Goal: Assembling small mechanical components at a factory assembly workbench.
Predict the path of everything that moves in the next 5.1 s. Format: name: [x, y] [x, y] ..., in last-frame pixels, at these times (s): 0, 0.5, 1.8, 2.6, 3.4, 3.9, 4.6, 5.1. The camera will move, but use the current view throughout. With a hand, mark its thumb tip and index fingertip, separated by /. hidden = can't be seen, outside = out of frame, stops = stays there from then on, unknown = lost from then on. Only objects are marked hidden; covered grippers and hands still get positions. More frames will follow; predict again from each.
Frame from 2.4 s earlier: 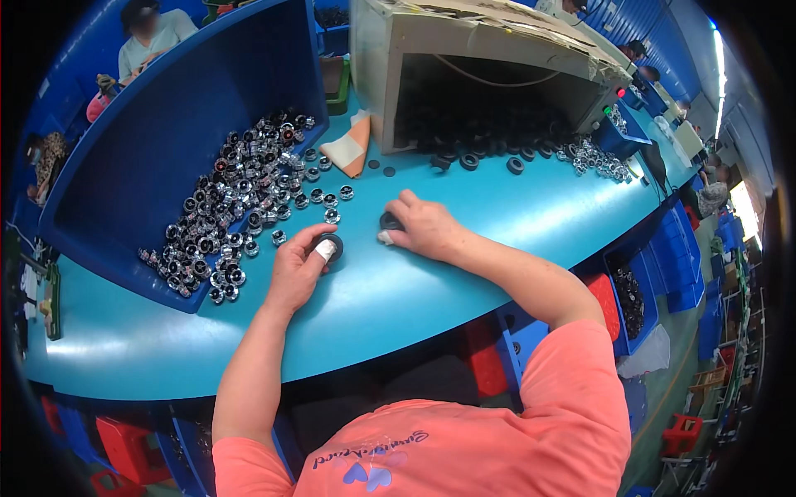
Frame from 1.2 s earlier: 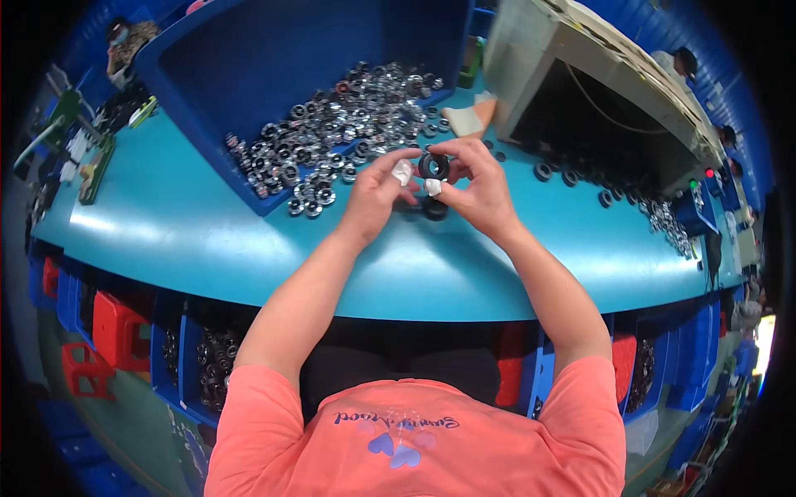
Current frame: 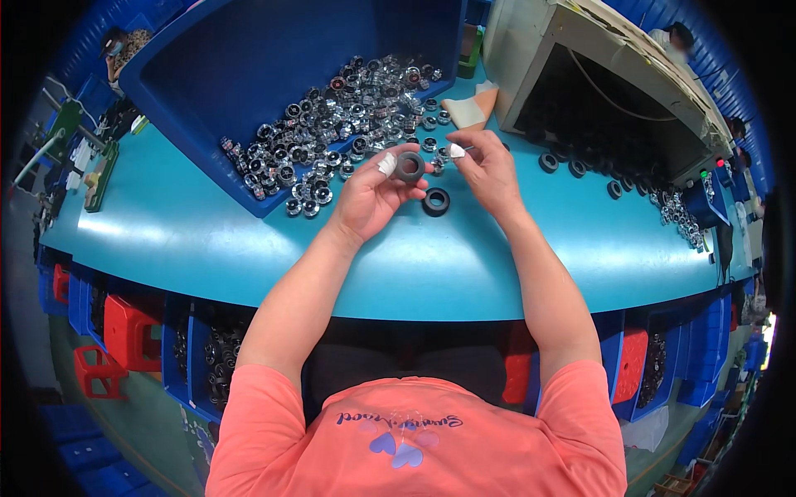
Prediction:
black rubber tire: [409, 166] [403, 170] [407, 170] [409, 168] [406, 167] [405, 171] [414, 171] [422, 184]
chrome wheel hub: [439, 163] [446, 156] [429, 161] [419, 173] [407, 170] [406, 173] [414, 172] [415, 170]
left hand: [388, 153]/[417, 147] [424, 187]/[410, 154] [388, 153]/[418, 154] [411, 166]/[423, 156] [411, 169]/[418, 155] [409, 173]/[415, 160] [418, 185]/[416, 145] [420, 196]/[422, 156]
right hand: [452, 158]/[450, 142] [441, 169]/[441, 145] [425, 178]/[432, 151] [421, 186]/[421, 163] [418, 182]/[414, 162] [420, 188]/[412, 164] [420, 175]/[419, 160] [419, 178]/[422, 169]

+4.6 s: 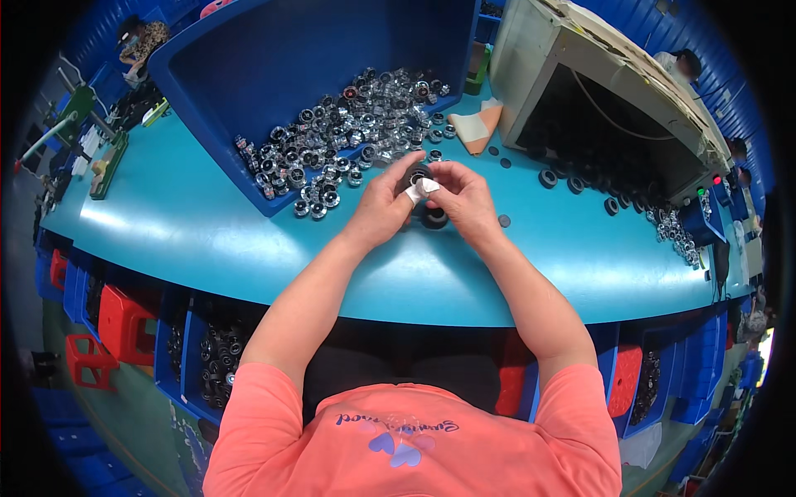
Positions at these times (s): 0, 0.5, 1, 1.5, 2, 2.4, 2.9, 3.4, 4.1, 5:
black rubber tire: [419, 180] [426, 193] [420, 178] [417, 185] [418, 177] [391, 174] hidden hidden hidden hidden
black rubber tire: [434, 216] [434, 216] [434, 216] [434, 216] [434, 216] [434, 216] [441, 213] [421, 197] [412, 186] [402, 191]
chrome wheel hub: [419, 181] [420, 180] [421, 178] [421, 177] [420, 176] [394, 174] hidden hidden hidden hidden
chrome wheel hub: [448, 165] [448, 165] [448, 165] [448, 165] [448, 165] [448, 165] [448, 165] [448, 168] [448, 172] [434, 174]
left hand: [423, 193]/[423, 156] [424, 205]/[427, 166] [429, 195]/[429, 159] [419, 185]/[416, 169] [426, 195]/[422, 160] [405, 195]/[391, 165] [216, 362]/[210, 339] [406, 181]/[424, 172] [410, 189]/[417, 163] [405, 184]/[418, 177]
right hand: [425, 184]/[424, 170] [423, 187]/[426, 179] [431, 181]/[425, 169] [430, 184]/[423, 172] [437, 172]/[427, 166] [461, 162]/[455, 156] [445, 229]/[438, 194] [427, 216]/[418, 175] [451, 185]/[448, 166] [435, 187]/[432, 164]

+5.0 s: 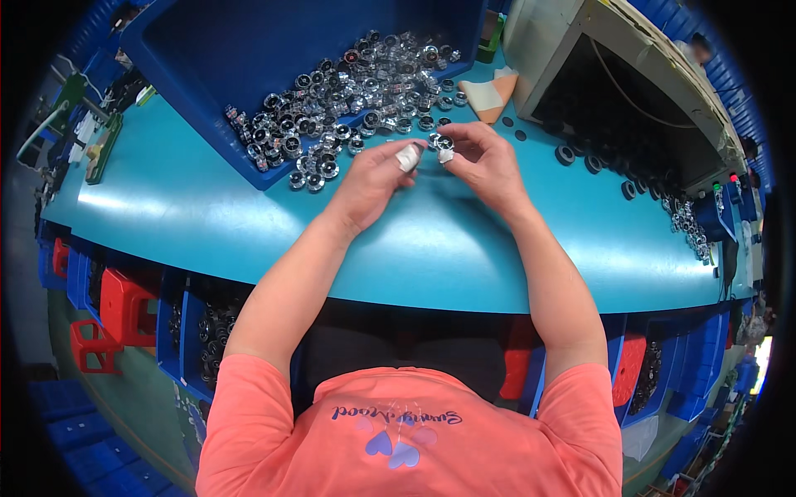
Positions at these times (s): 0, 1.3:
chrome wheel hub: [444, 144] [426, 161]
right hand: [444, 158]/[441, 133] [427, 174]/[429, 151]

